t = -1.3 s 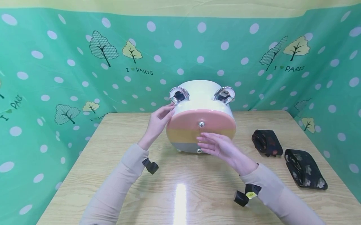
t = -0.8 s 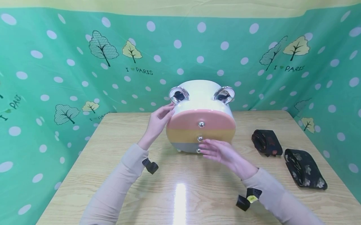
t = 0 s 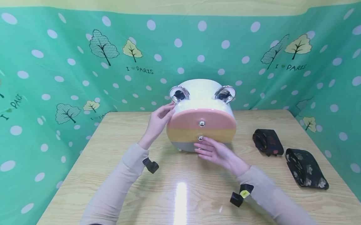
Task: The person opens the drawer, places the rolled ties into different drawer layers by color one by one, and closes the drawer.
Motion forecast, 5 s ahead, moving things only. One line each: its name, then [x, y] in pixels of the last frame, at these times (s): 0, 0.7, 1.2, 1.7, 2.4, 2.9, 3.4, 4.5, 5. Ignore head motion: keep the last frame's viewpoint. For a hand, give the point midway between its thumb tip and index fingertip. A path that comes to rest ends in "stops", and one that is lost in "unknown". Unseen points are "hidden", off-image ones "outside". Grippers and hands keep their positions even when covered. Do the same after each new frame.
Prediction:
yellow plastic drawer: [201, 135] [201, 136] [202, 138] [201, 140] [203, 144] [203, 146] [203, 149] [204, 153] [204, 153]
right hand: [200, 139] [199, 138] [199, 141] [199, 146] [200, 155] [201, 161] [201, 166] [202, 175] [201, 177]

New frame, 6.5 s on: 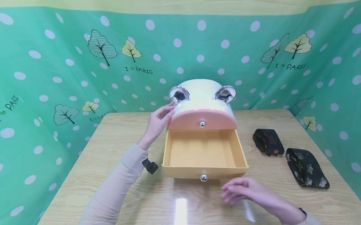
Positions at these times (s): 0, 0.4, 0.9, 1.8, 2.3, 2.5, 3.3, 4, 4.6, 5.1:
right hand: [225, 191] [246, 184] [260, 163] [270, 134] [271, 129] [270, 128] [270, 130] [272, 134] [267, 132] [261, 132]

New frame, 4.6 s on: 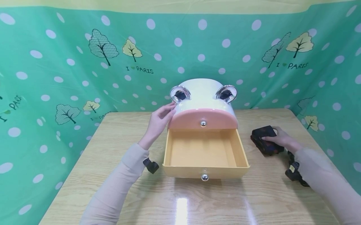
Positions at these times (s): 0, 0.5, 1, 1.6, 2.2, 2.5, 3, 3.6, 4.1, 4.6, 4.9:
rolled dark tie with red flowers: [267, 141] [263, 140] [258, 140] [255, 143] [254, 146] [254, 146] [255, 146] [260, 143] [264, 140] [266, 138] [265, 137]
right hand: [268, 132] [262, 132] [258, 134] [255, 142] [253, 145] [253, 145] [254, 147] [259, 146] [262, 141] [265, 138] [266, 138]

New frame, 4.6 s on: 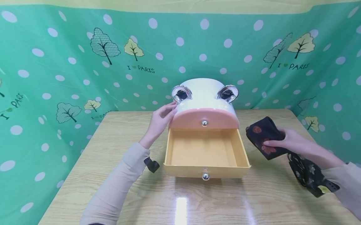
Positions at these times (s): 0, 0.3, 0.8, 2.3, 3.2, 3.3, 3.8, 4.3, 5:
rolled dark tie with red flowers: [267, 138] [266, 137] [264, 133] [218, 142] [212, 149] [212, 150] [211, 153] [210, 152] [212, 148]
right hand: [266, 138] [267, 138] [263, 133] [216, 142] [210, 151] [210, 152] [210, 152] [210, 149] [215, 142]

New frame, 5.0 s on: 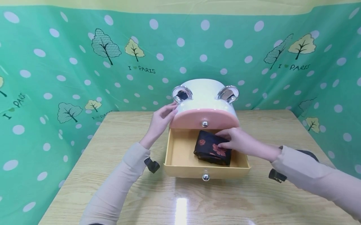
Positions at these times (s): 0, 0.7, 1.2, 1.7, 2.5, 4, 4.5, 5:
right hand: [215, 143] [224, 140] [227, 149] [226, 165] [215, 187] [205, 180] [203, 174] [202, 165]

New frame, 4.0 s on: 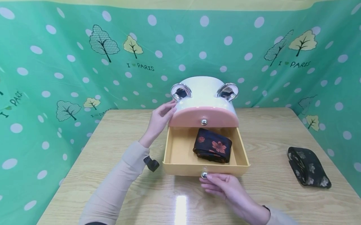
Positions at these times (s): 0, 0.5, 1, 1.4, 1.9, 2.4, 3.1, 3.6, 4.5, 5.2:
yellow plastic drawer: [205, 152] [205, 150] [204, 146] [204, 143] [204, 141] [204, 138] [204, 136] stops
right hand: [204, 178] [202, 172] [201, 163] [201, 157] [202, 151] [202, 145] [202, 141] [202, 139] [202, 138] [202, 145]

